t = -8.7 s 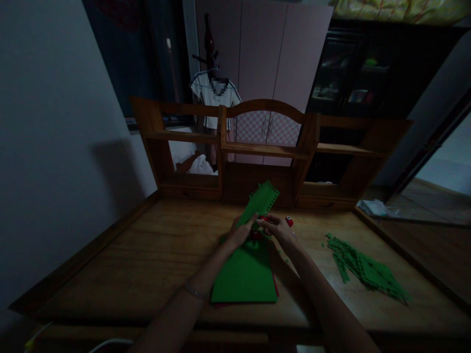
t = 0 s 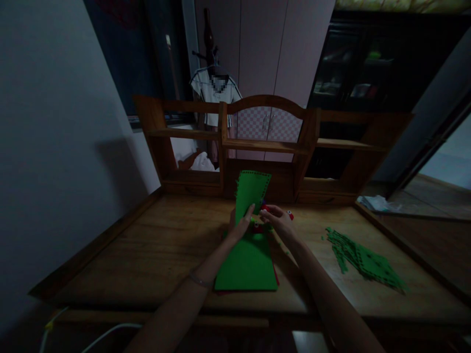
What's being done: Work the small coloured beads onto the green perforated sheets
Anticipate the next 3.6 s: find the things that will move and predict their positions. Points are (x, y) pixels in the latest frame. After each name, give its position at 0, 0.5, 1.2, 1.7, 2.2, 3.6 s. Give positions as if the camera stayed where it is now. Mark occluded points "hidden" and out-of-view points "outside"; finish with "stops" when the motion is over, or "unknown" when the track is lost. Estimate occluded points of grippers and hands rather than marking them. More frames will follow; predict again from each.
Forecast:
green perforated sheet: hidden hidden (260, 198) (261, 198) (262, 198) (248, 193)

